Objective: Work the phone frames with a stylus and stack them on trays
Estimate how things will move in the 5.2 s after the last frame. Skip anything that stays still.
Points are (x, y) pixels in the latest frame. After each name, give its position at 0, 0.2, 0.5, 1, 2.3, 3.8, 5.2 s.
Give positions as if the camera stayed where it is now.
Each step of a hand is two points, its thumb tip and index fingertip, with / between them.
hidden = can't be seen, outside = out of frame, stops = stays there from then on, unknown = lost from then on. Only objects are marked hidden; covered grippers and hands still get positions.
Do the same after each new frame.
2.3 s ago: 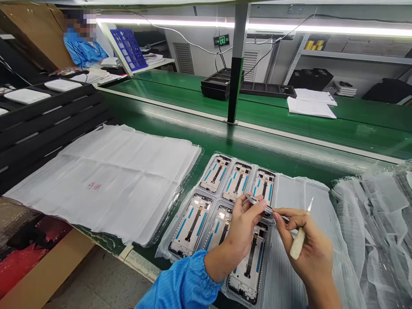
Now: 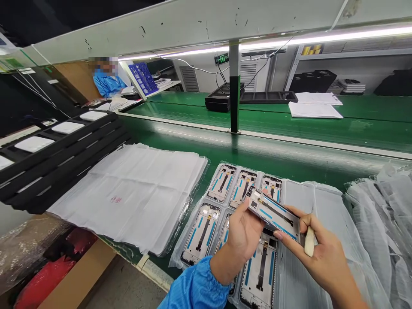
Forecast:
cream-handled stylus: (310, 236) (307, 237) (306, 235) (332, 253) (290, 240) (278, 240) (285, 247)
left hand: (248, 197)/(262, 194) (235, 190)/(267, 189) (237, 192)/(270, 188) (238, 194)/(268, 191) (240, 196)/(267, 193) (242, 199)/(268, 196) (239, 196)/(273, 196)
right hand: (280, 230)/(303, 234) (278, 228)/(301, 236) (278, 228)/(299, 234) (317, 232)/(309, 202) (272, 223)/(271, 215) (266, 226)/(262, 218) (269, 232)/(262, 232)

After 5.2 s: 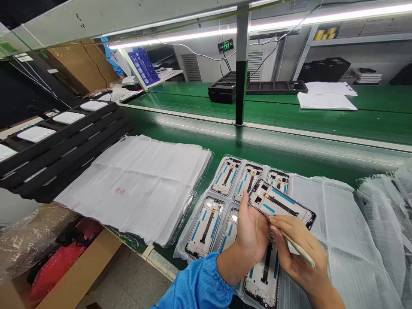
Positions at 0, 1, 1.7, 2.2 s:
cream-handled stylus: (295, 245) (316, 234) (332, 257) (304, 245)
phone frame with blue strips: (282, 206) (284, 211) (283, 212) (291, 215)
left hand: (245, 191)/(281, 191) (253, 193)/(279, 192) (249, 192)/(281, 192) (254, 195)/(285, 195)
right hand: (278, 228)/(270, 228) (291, 217)/(295, 208) (305, 229)/(292, 211) (278, 226)/(276, 228)

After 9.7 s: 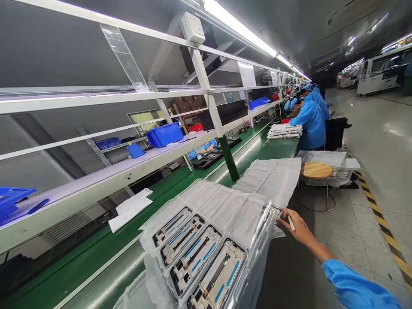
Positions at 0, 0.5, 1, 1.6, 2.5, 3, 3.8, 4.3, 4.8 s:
cream-handled stylus: (290, 221) (237, 284) outside outside outside outside outside outside outside

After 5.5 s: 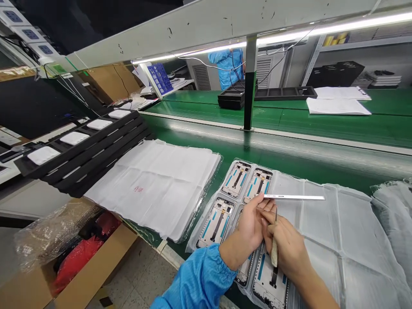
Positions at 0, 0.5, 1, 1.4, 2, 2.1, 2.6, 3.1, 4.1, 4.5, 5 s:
cream-handled stylus: (275, 245) (274, 241) (274, 240) (274, 238) (273, 240) (281, 244) (326, 251) (315, 252) (315, 255) (315, 256) (319, 258)
phone frame with blue strips: (291, 197) (294, 204) (293, 205) (294, 208) (293, 208) (292, 206) (285, 209) stops
left hand: (259, 193)/(268, 194) (270, 197)/(270, 204) (270, 198)/(273, 205) (275, 199)/(271, 204) (275, 200)/(269, 202) (273, 199)/(266, 200) (279, 202)/(266, 198) (285, 211)/(266, 200) (286, 217)/(265, 200) (288, 218)/(265, 199) (284, 215)/(267, 199)
right hand: (268, 225)/(267, 236) (268, 224)/(266, 232) (268, 223)/(269, 234) (270, 222)/(271, 233) (270, 222)/(271, 234) (272, 223)/(276, 236) (299, 221)/(316, 241) (293, 225)/(306, 248) (296, 232)/(301, 244) (298, 235)/(301, 244) (296, 226)/(310, 248)

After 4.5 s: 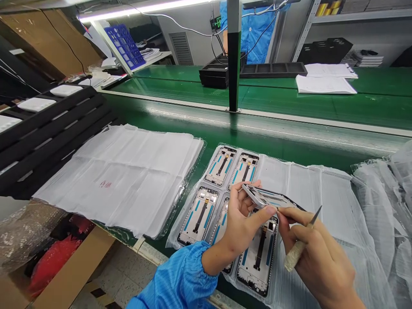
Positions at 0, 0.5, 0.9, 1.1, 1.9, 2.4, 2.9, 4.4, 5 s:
cream-handled stylus: (300, 245) (305, 250) (310, 246) (307, 245) (310, 246) (321, 228) (305, 222) (283, 237) (284, 235)
left hand: (274, 207)/(251, 186) (270, 205)/(253, 187) (265, 196)/(254, 186) (267, 198)/(256, 187) (265, 202)/(255, 184) (251, 186)/(251, 181) (230, 174)/(256, 172) (233, 180)/(266, 179) (234, 180)/(264, 180)
right hand: (283, 223)/(286, 233) (282, 216)/(296, 239) (283, 214)/(300, 236) (281, 212)/(295, 233) (282, 218)/(299, 235) (289, 214)/(310, 218) (278, 216)/(297, 214) (263, 220)/(256, 217) (263, 218)/(257, 217)

